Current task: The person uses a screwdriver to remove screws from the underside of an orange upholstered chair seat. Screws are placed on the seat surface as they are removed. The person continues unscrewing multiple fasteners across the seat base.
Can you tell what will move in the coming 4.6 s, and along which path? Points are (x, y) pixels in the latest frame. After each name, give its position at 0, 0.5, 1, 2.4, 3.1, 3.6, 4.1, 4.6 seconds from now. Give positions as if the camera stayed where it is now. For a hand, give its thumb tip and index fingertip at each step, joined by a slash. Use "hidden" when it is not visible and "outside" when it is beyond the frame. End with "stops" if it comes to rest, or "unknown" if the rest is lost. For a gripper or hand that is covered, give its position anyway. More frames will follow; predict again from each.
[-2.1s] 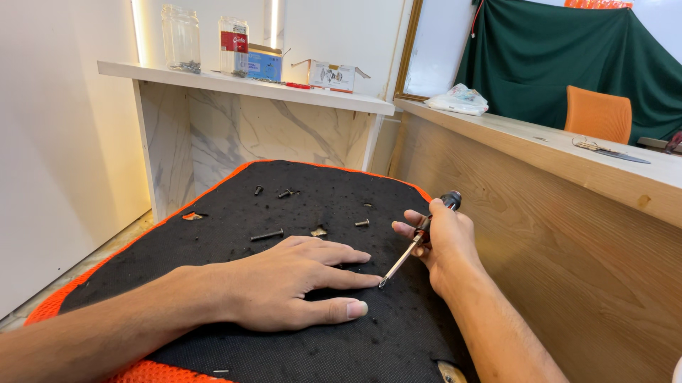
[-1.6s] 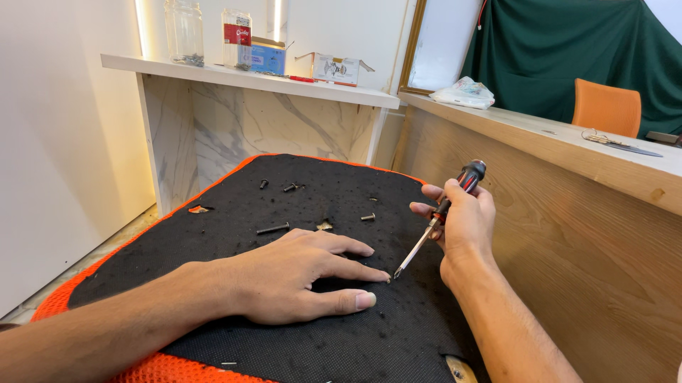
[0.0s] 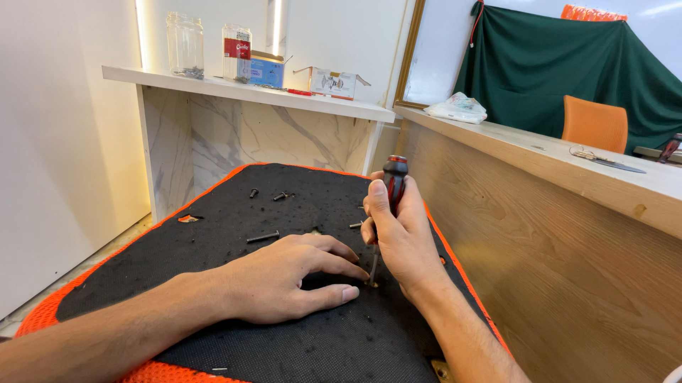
red and black screwdriver: (388, 207) (378, 213) (377, 211) (403, 223) (395, 219) (389, 217) (435, 169) (394, 241)
left hand: (350, 296)/(365, 280) (348, 294)/(362, 278) (345, 297)/(357, 277) (348, 301)/(361, 283) (345, 299)/(358, 280) (344, 300)/(352, 275) (336, 285)/(347, 268) (322, 269)/(313, 261)
right hand: (377, 180)/(370, 185) (366, 198)/(363, 209) (363, 209)/(391, 146) (391, 201)/(419, 161) (374, 195)/(390, 166) (360, 198)/(375, 213) (432, 131)/(428, 134) (413, 202)/(396, 221)

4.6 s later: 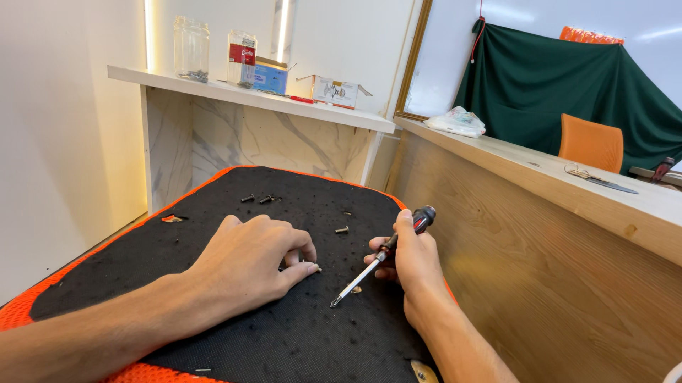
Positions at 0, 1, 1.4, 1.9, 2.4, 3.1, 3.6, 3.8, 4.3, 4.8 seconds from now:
red and black screwdriver: (388, 249) (378, 252) (420, 261) (424, 263) (432, 267) (442, 273) (441, 276) (442, 272) (444, 270) (427, 240)
small metal nut fragment: (318, 269) (308, 262) (320, 250) (234, 270) stops
left hand: (316, 274)/(307, 265) (313, 271)/(289, 264) (316, 252)/(304, 244) (360, 296)/(361, 289) (386, 304)/(378, 288) (373, 290)/(374, 282) (364, 290)/(369, 278) (367, 295)/(372, 286) (360, 290)/(364, 283) (359, 287)/(364, 282)
right hand: (408, 211)/(391, 229) (395, 211)/(379, 231) (447, 220)/(425, 234) (458, 227)/(435, 239) (470, 240)/(452, 248) (470, 254)/(463, 260) (469, 259)/(466, 260) (467, 257)/(465, 256) (471, 247)/(468, 248) (444, 209)/(442, 195)

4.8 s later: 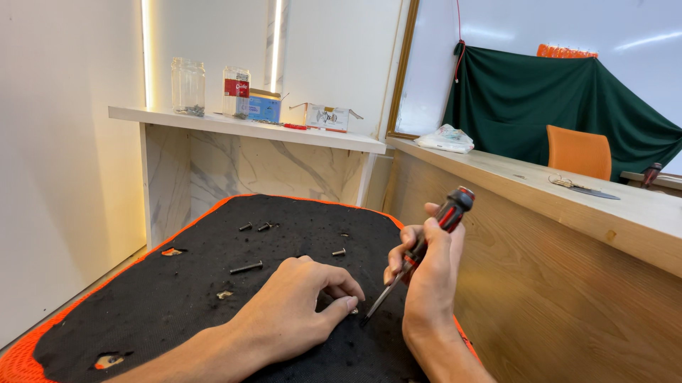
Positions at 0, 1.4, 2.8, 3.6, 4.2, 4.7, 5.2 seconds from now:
red and black screwdriver: (418, 253) (387, 222) (389, 228) (383, 223) (399, 230) stops
left hand: (352, 304)/(357, 299) (348, 313)/(349, 292) (350, 313)/(351, 290) (344, 313)/(347, 288) (330, 324)/(350, 308) (328, 327)/(347, 309) (330, 325)/(342, 308)
right hand: (431, 223)/(430, 209) (374, 218)/(420, 148) (384, 227)/(435, 152) (377, 215)/(418, 149) (399, 210)/(444, 164) (405, 206)/(447, 163) (403, 204)/(448, 159)

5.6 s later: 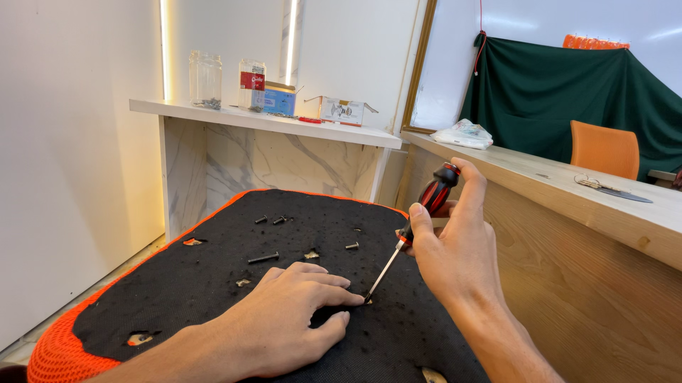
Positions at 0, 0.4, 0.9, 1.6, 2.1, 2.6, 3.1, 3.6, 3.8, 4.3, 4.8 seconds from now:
red and black screwdriver: (412, 226) (409, 223) (407, 221) (392, 218) (382, 214) (391, 215) (393, 215) (393, 217) (397, 215) stops
left hand: (341, 323)/(355, 303) (340, 323)/(356, 303) (336, 324)/(350, 305) (342, 323)/(352, 299) (313, 254)/(314, 232) (240, 249)/(224, 231) (233, 257)/(214, 237) (215, 246)/(201, 231) (227, 245)/(209, 225) (336, 319)/(340, 290) (336, 320)/(350, 293)
right hand: (414, 204)/(458, 157) (407, 205)/(455, 158) (400, 203)/(437, 147) (379, 207)/(408, 139) (378, 212)/(394, 140) (381, 212)/(409, 143) (381, 216)/(395, 139) (383, 214)/(412, 140) (384, 212)/(421, 143) (382, 207)/(418, 140) (380, 208)/(414, 136)

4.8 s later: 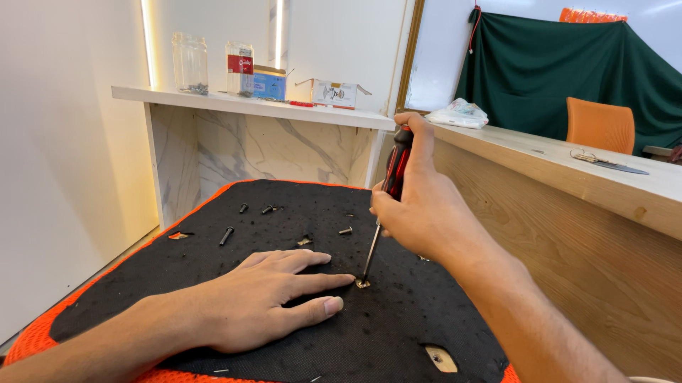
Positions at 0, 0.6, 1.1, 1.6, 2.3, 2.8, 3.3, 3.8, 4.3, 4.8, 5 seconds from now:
right hand: (372, 191)/(406, 114) (376, 200)/(407, 123) (377, 198)/(411, 126) (372, 194)/(407, 117) (361, 198)/(391, 121) (379, 190)/(411, 119) (368, 200)/(394, 120) (369, 197)/(407, 121) (374, 191)/(408, 118) (370, 193)/(392, 123) (373, 196)/(402, 124)

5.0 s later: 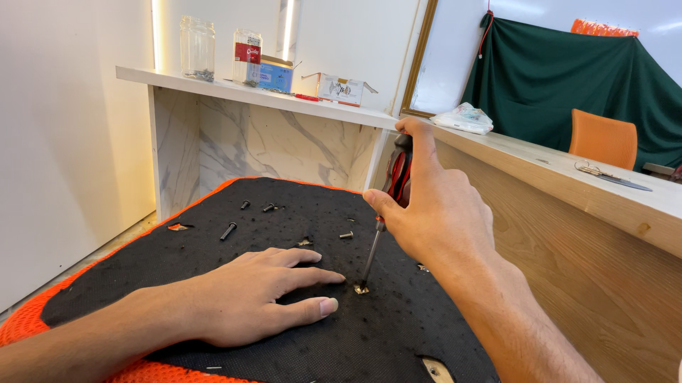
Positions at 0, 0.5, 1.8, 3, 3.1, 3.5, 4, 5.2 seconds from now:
red and black screwdriver: (389, 202) (396, 202) (411, 218) (401, 211) (404, 212) (399, 209) (409, 212) (426, 217)
left hand: (326, 308)/(335, 278) (326, 307)/(335, 278) (326, 310)/(336, 280) (347, 288)/(353, 263) (346, 288)/(354, 263) (347, 287)/(353, 264) (347, 293)/(360, 272) (350, 306)/(356, 293)
right hand: (378, 198)/(411, 127) (384, 195)/(417, 131) (420, 192)/(393, 199) (420, 185)/(397, 185) (415, 183)/(398, 184) (422, 181)/(391, 184) (414, 178)/(392, 193) (466, 189)/(424, 189)

